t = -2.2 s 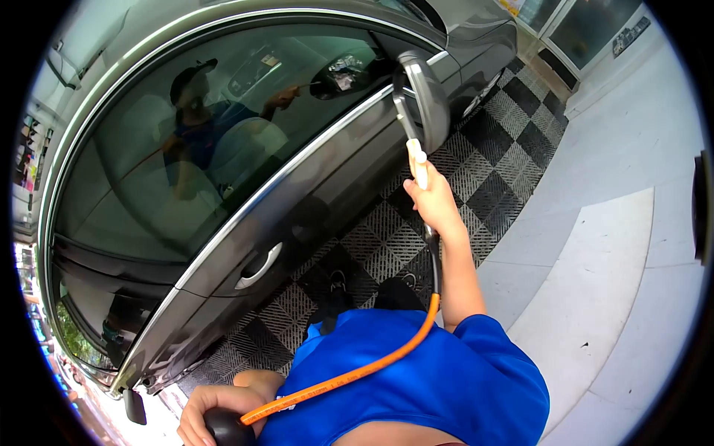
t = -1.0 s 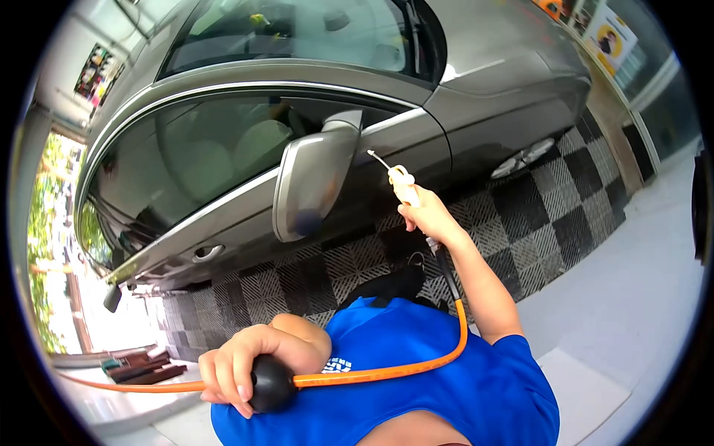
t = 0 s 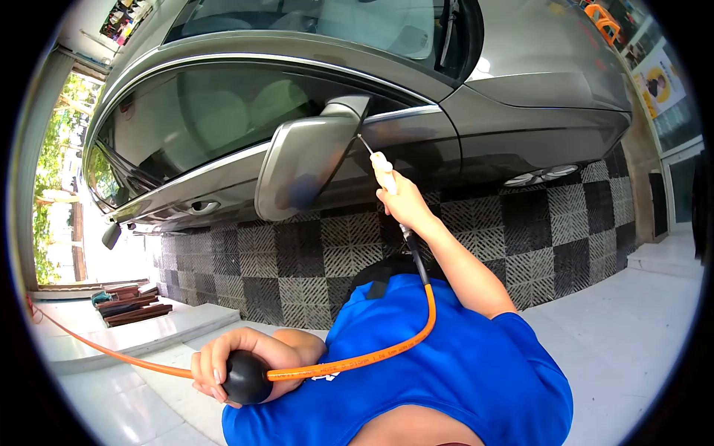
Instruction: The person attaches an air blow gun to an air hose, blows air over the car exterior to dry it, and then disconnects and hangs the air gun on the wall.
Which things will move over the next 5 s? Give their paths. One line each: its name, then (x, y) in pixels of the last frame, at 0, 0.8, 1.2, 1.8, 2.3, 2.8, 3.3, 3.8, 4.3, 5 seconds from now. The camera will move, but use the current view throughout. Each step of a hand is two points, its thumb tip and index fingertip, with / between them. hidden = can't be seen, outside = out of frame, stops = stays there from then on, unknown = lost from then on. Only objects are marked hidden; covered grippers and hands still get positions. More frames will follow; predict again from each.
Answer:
white air blow gun: (384, 173) (393, 179) (481, 167) (586, 168) (618, 152) (639, 110) (645, 120) (614, 103) (626, 81) (655, 140)
orange air hose with black ball stopper: (272, 376) (264, 355) (328, 325) (658, 244) hidden hidden hidden hidden hidden hidden
left hand: (202, 385)/(212, 391) (193, 366)/(205, 373) (248, 345)/(252, 350) (685, 250)/(681, 258) unknown
right hand: (378, 193)/(380, 182) (391, 194)/(396, 175) (472, 182)/(476, 170) (586, 188)/(582, 181) (622, 167)/(617, 155) (634, 113)/(635, 110) (643, 127)/(642, 120) (621, 114)/(611, 98) (626, 86)/(624, 81) (659, 148)/(653, 142)

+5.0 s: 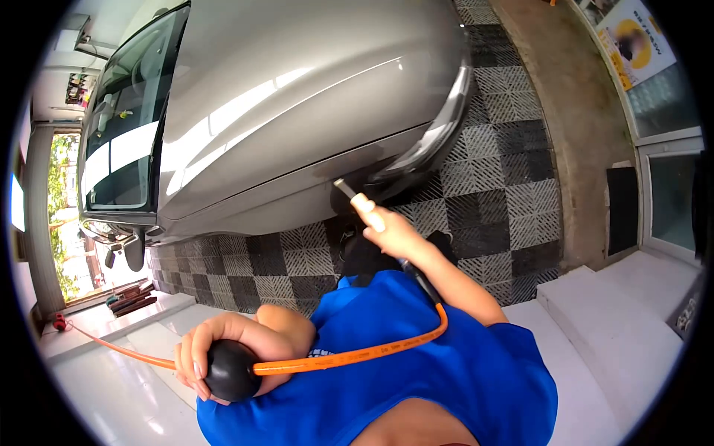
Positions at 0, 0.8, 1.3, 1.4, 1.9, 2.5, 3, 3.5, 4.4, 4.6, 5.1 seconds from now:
white air blow gun: (367, 212) (502, 82) (510, 83) (515, 53) (506, 32) outside (504, 8) (505, 19) outside outside outside
orange air hose with black ball stopper: (259, 369) (547, 123) (614, 62) (616, 54) outside outside outside outside outside outside outside
left hand: (203, 393)/(196, 384) (502, 82)/(530, 103) (609, 30)/(622, 41) (612, 28)/(622, 36) outside outside outside outside outside outside outside
right hand: (371, 230)/(372, 213) (497, 96)/(496, 93) (514, 95)/(513, 94) (519, 63)/(517, 62) (517, 37)/(509, 35) outside (509, 5)/(499, 8) (510, 15)/(501, 19) outside outside outside

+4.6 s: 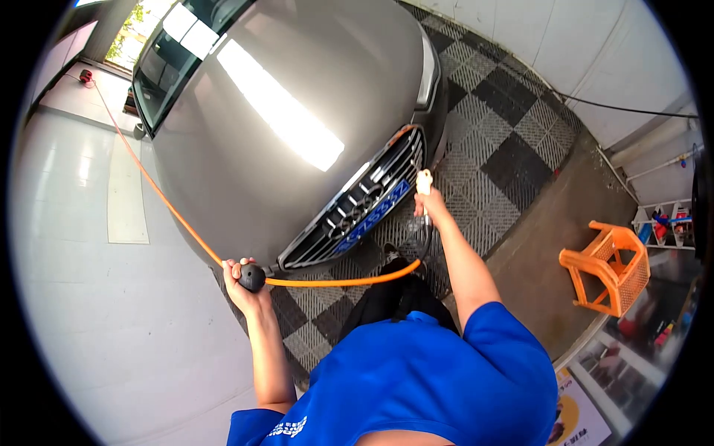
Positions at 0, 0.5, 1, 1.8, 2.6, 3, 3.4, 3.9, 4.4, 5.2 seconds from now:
white air blow gun: (424, 183) (444, 143) (471, 56) outside outside outside outside outside outside outside
orange air hose with black ball stopper: (269, 281) (308, 174) outside outside outside outside outside outside outside outside
left hand: (221, 263)/(229, 266) (250, 154)/(260, 156) outside outside outside outside outside outside outside outside
right hand: (419, 192)/(421, 190) (440, 156)/(444, 156) (468, 62)/(463, 61) outside outside outside outside outside outside outside

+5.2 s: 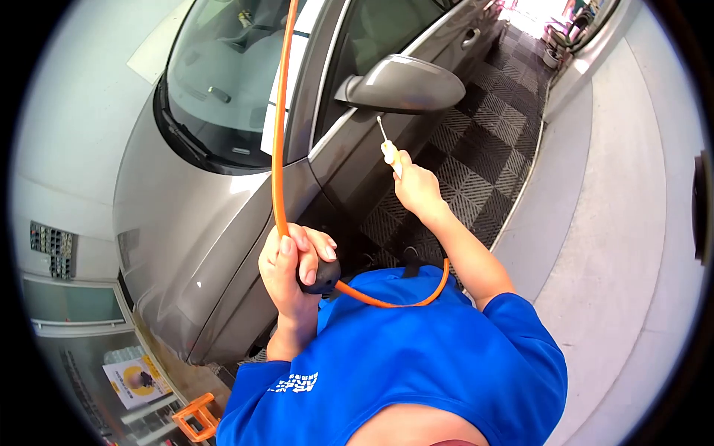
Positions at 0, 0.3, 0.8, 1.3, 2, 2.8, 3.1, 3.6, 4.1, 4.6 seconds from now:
white air blow gun: (392, 157) (438, 164) (406, 163) (343, 183) (504, 158) (499, 84) (469, 71) (432, 52) (442, 37) (481, 7)
orange air hose with black ball stopper: (339, 285) (350, 291) (313, 295) (284, 279) (492, 121) (547, 47) (552, 35) (555, 25) (551, 19) (548, 17)
left hand: (281, 237)/(301, 246) (288, 241)/(310, 251) (260, 250)/(281, 256) (243, 237)/(260, 245) (501, 127)/(506, 145) (554, 44)/(556, 56) (557, 33)/(556, 38) (556, 24)/(554, 25) (554, 18)/(553, 19) (552, 16)/(551, 17)
right hand: (396, 175)/(402, 156) (437, 180)/(446, 161) (404, 179)/(412, 158) (352, 194)/(352, 181) (502, 176)/(493, 162) (511, 91)/(494, 88) (478, 69)/(465, 71) (444, 54)/(429, 51) (454, 37)/(447, 37) (486, 11)/(478, 6)

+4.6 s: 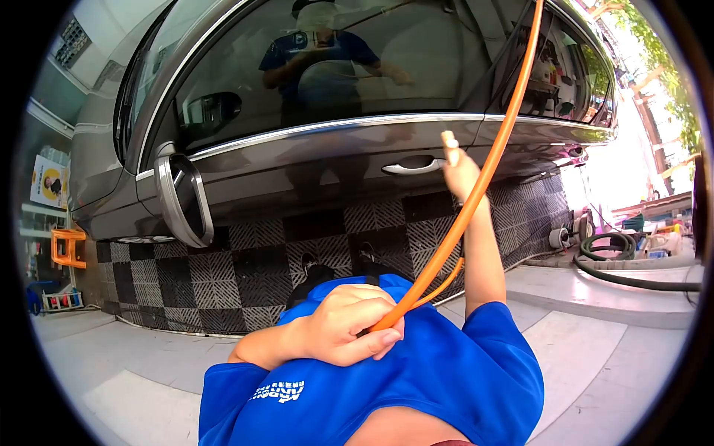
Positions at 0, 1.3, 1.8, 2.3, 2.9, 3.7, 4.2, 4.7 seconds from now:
white air blow gun: (451, 148) (291, 176) (457, 155) (460, 195) (417, 208) (520, 152) (560, 141) (585, 141)
orange air hose with black ball stopper: (383, 326) (348, 316) (364, 309) (411, 314) (444, 298) (599, 229) (621, 144) (619, 135)
left hand: (398, 335)/(397, 332) (364, 323)/(362, 324) (379, 323)/(374, 333) (425, 325)/(418, 335) (458, 310)/(451, 319) (604, 239)/(593, 250) (623, 147)/(622, 159) (623, 137)/(617, 147)
right hand: (446, 159)/(452, 142) (301, 189)/(307, 181) (453, 167)/(459, 166) (451, 204)/(455, 201) (413, 220)/(413, 216) (515, 162)/(515, 161) (556, 146)/(557, 149) (580, 143)/(580, 146)

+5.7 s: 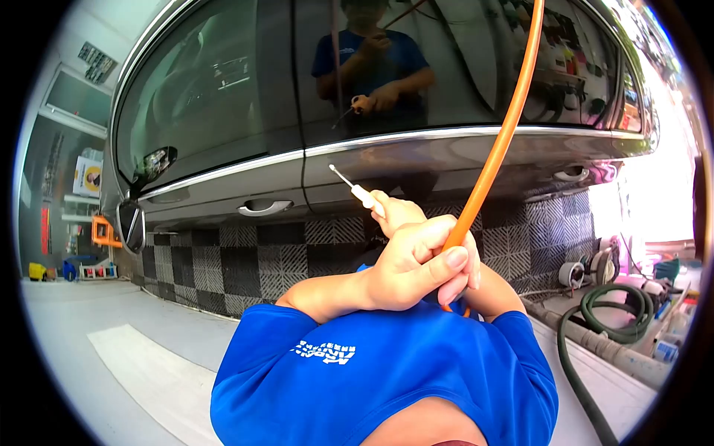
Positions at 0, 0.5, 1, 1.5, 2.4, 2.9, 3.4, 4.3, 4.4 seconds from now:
white air blow gun: (367, 200) (510, 194) (605, 187) (633, 163) (635, 168) (653, 173) (609, 204) (613, 207) (619, 209)
orange air hose with black ball stopper: (453, 245) (572, 276) (639, 255) (672, 206) (680, 215) (677, 213) (672, 207) (679, 212) (680, 215)
left hand: (463, 254)/(466, 270) (578, 286)/(570, 296) (641, 259)/(634, 275) (674, 210)/(670, 224) (681, 217)/(678, 226) (679, 216)/(676, 224) (673, 209)/(672, 217) (680, 215)/(678, 221) (680, 216)/(678, 223)
right hand: (374, 213)/(375, 202) (510, 207)/(515, 198) (601, 194)/(604, 192) (629, 169)/(629, 170) (634, 176)/(633, 171) (648, 176)/(647, 175) (611, 213)/(608, 206) (615, 216)/(613, 211) (620, 218)/(617, 213)

